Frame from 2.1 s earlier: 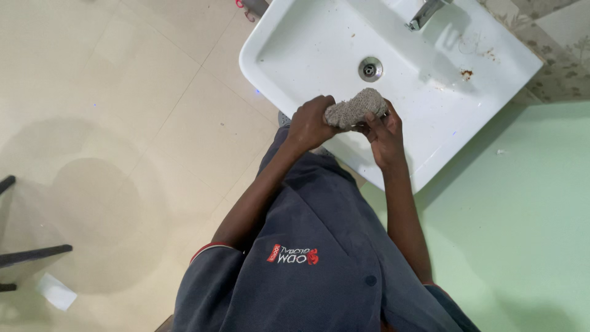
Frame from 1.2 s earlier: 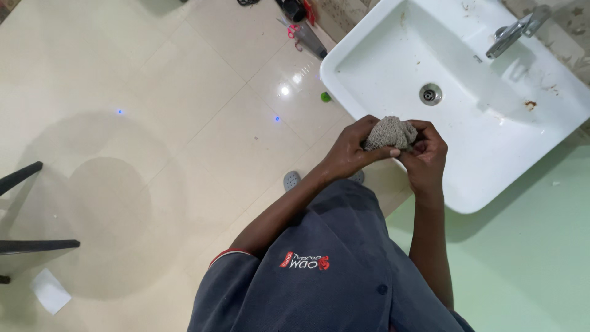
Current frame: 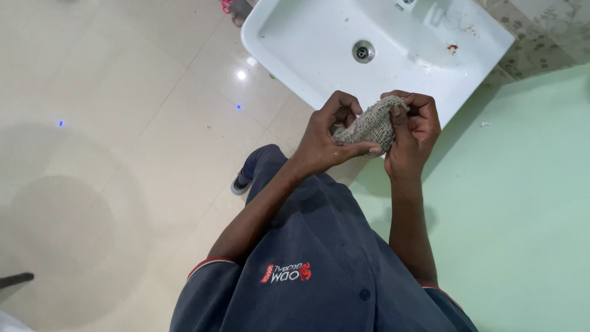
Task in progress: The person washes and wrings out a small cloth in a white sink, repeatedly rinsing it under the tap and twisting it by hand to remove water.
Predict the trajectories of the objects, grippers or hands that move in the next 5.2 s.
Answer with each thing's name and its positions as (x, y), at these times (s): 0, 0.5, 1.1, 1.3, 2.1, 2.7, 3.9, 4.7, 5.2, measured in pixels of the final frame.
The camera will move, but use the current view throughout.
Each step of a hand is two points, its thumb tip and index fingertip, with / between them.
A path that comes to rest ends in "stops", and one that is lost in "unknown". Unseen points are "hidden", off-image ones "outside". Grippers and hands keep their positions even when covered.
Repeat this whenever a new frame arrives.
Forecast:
grey knitted cloth: (372, 125) (389, 115) (364, 122) (368, 109) outside outside outside outside (405, 39)
left hand: (378, 144)/(357, 113) (389, 130)/(388, 109) (356, 90)/(365, 81) (357, 83)/(351, 77) (458, 8)/outside (441, 40)/outside (451, 3)/outside outside (449, 13)/outside
right hand: (395, 105)/(405, 101) (432, 116)/(434, 118) (388, 131)/(395, 107) (381, 108)/(399, 100) outside (460, 7)/(462, 1) outside outside outside

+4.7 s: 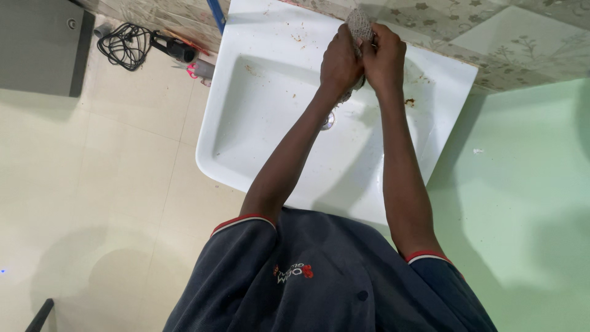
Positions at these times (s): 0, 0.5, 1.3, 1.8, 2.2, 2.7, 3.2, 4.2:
grey knitted cloth: (360, 35) (343, 81) (347, 73) (360, 36) (340, 93) (337, 111) (328, 139) (339, 91)
left hand: (364, 42)/(348, 34) (368, 52)/(358, 40) (378, 37)/(365, 1) (358, 48)/(354, 30) (341, 103)/(341, 81) (348, 91)/(337, 85) (327, 133)/(327, 120) (334, 68)/(332, 69)
right hand: (365, 40)/(365, 26) (355, 23)/(368, 42) (367, 14)/(376, 24) (355, 48)/(364, 36) (338, 107)/(344, 92) (345, 84)/(347, 75) (337, 123)/(339, 114) (342, 74)/(344, 66)

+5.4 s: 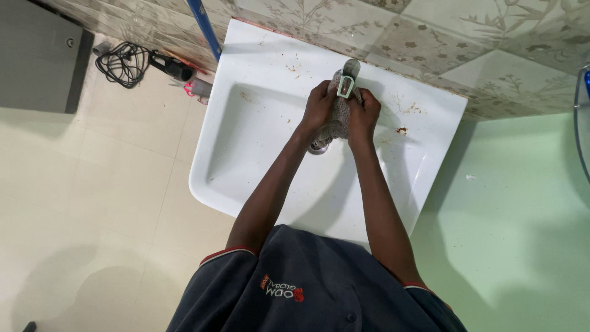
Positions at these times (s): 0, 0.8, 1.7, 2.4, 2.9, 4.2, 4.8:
grey knitted cloth: (339, 115) (327, 149) (335, 139) (358, 98) (344, 117) (363, 58) (364, 62)
left hand: (337, 85)/(342, 89) (327, 128)/(324, 130) (324, 125)/(329, 114) (341, 73)/(349, 60) (336, 99)/(340, 92) (373, 65)/(353, 45) (368, 90)/(359, 62)
right hand: (347, 93)/(345, 91) (339, 131)/(335, 129) (348, 120)/(346, 110) (372, 87)/(372, 73) (362, 102)/(359, 94) (368, 62)/(369, 56) (356, 76)/(361, 76)

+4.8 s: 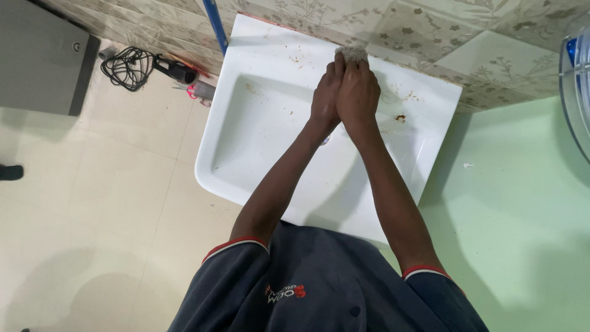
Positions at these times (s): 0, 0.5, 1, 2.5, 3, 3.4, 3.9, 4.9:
grey knitted cloth: (351, 59) (353, 52) (352, 47) (337, 96) (331, 114) (335, 93) (326, 113) (326, 116)
left hand: (355, 86)/(346, 59) (358, 65)/(346, 51) (361, 61)/(350, 53) (355, 65)/(345, 48) (349, 70)/(342, 56) (354, 64)/(346, 46) (345, 69)/(334, 61) (344, 69)/(333, 61)
right hand: (343, 73)/(349, 73) (353, 69)/(354, 60) (344, 56)/(352, 52) (337, 28)/(345, 40) (328, 62)/(343, 55) (333, 28)/(346, 38) (326, 62)/(340, 48) (328, 59)/(341, 47)

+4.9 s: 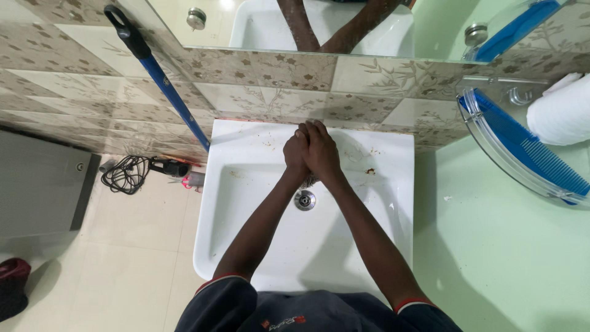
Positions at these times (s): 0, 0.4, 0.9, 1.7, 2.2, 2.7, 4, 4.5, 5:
grey knitted cloth: (310, 178) (312, 177) (309, 156) (314, 163) (313, 169) (327, 216) (336, 150) (329, 133) (331, 169)
left hand: (316, 137)/(306, 133) (321, 139)/(312, 132) (307, 169)/(304, 153) (320, 166)/(307, 158) (317, 175)/(303, 162) (337, 223)/(329, 203) (313, 133)/(286, 113) (336, 137)/(318, 130) (333, 128)/(322, 122)
right hand: (299, 134)/(308, 122) (301, 138)/(309, 120) (293, 178)/(307, 155) (301, 168)/(311, 148) (300, 180)/(316, 157) (348, 213)/(332, 201) (346, 151)/(366, 135) (322, 137)/(332, 123) (316, 127)/(322, 115)

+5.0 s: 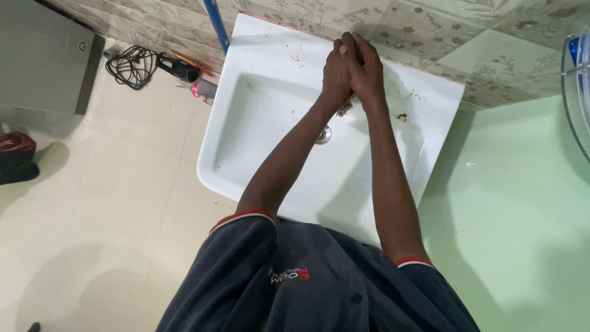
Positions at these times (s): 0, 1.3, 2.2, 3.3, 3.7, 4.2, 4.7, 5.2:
grey knitted cloth: (347, 103) (344, 62) (329, 100) (321, 119) (330, 137) (343, 85) (348, 97) (347, 101)
left hand: (362, 55)/(352, 44) (346, 85)/(329, 60) (336, 106)/(324, 85) (329, 138)/(317, 106) (320, 132)/(314, 99) (358, 57)/(343, 43) (360, 43)/(349, 46) (357, 50)/(345, 50)
right hand: (345, 47)/(355, 34) (324, 85)/(338, 61) (310, 101)/(330, 78) (314, 125)/(324, 105) (347, 126)/(357, 104) (340, 49)/(356, 35) (347, 37)/(343, 51) (348, 45)/(350, 48)

